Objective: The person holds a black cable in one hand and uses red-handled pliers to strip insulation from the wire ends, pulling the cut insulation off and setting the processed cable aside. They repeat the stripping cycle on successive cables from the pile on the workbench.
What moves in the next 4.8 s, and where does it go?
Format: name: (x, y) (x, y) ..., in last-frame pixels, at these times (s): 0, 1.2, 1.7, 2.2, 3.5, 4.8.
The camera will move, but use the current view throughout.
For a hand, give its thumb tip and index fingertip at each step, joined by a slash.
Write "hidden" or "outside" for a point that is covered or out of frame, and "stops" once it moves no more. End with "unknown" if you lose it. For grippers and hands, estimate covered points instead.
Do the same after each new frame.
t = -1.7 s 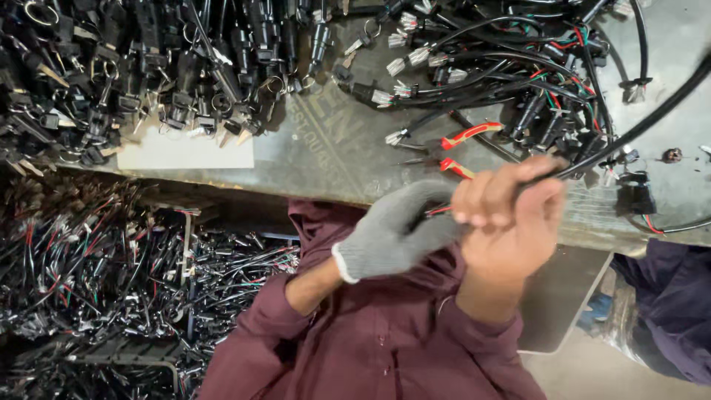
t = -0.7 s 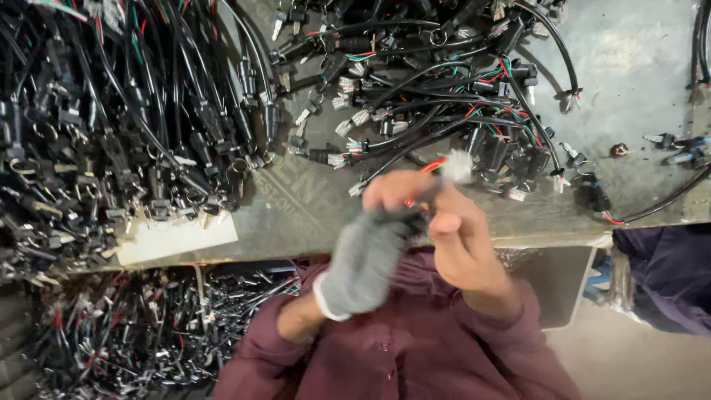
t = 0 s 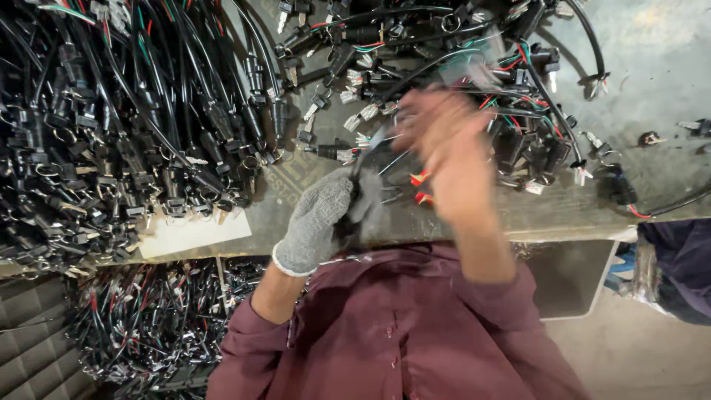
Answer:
red-handled pliers: (422, 188) (422, 188) (422, 188) (422, 188) (409, 219) (409, 226)
black cable with key switch: (380, 136) (303, 178) (320, 173) (353, 145) (429, 165) (436, 162)
left hand: (335, 192)/(366, 188) (381, 218)/(354, 175) (393, 232)/(396, 201) (393, 215)/(400, 198) (362, 238)/(362, 213) (387, 243)/(378, 189)
right hand: (480, 106)/(419, 110) (395, 216)/(387, 201) (393, 225)/(370, 203) (402, 206)/(395, 188) (397, 224)/(404, 198) (397, 237)/(406, 215)

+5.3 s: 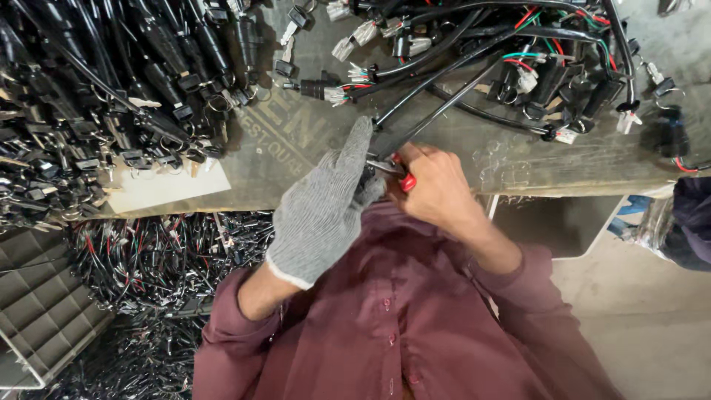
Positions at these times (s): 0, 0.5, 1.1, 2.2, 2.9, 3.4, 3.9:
red-handled pliers: (402, 173) (423, 134) stops
black cable with key switch: (435, 112) (351, 91) (227, 60) stops
black cable with key switch: (617, 33) (626, 6) (580, 94) (432, 220) (444, 194) (260, 176) (266, 107)
left hand: (360, 190)/(357, 139) (194, 118)/(58, 108) (444, 189)/(435, 137) (460, 234)/(448, 177) (391, 203)/(400, 207) (394, 170)/(382, 151) (380, 175)/(343, 114)
right hand: (392, 187)/(401, 162) (559, 66)/(603, 38) (622, 69)/(651, 63) (514, 186)/(468, 177) outside (408, 172)/(399, 132) (395, 176)/(397, 145)

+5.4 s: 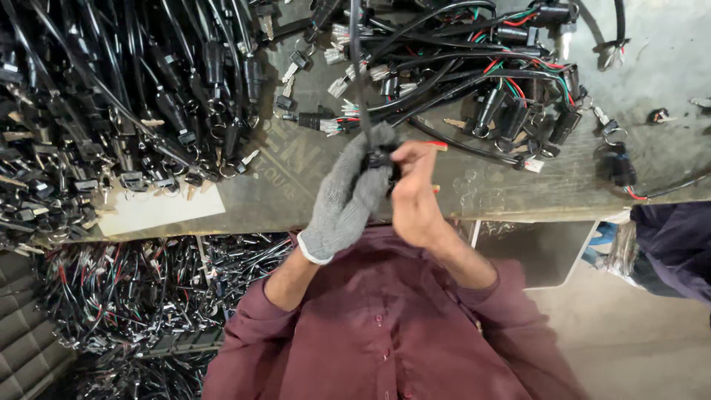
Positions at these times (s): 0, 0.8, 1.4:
red-handled pliers: (417, 158) (413, 190) (399, 195)
black cable with key switch: (360, 89) (488, 151) (402, 109)
left hand: (378, 177)/(379, 142) (371, 232)/(371, 203) (374, 223)/(348, 165)
right hand: (402, 170)/(402, 144) (412, 189)/(402, 169) (380, 203)/(390, 178)

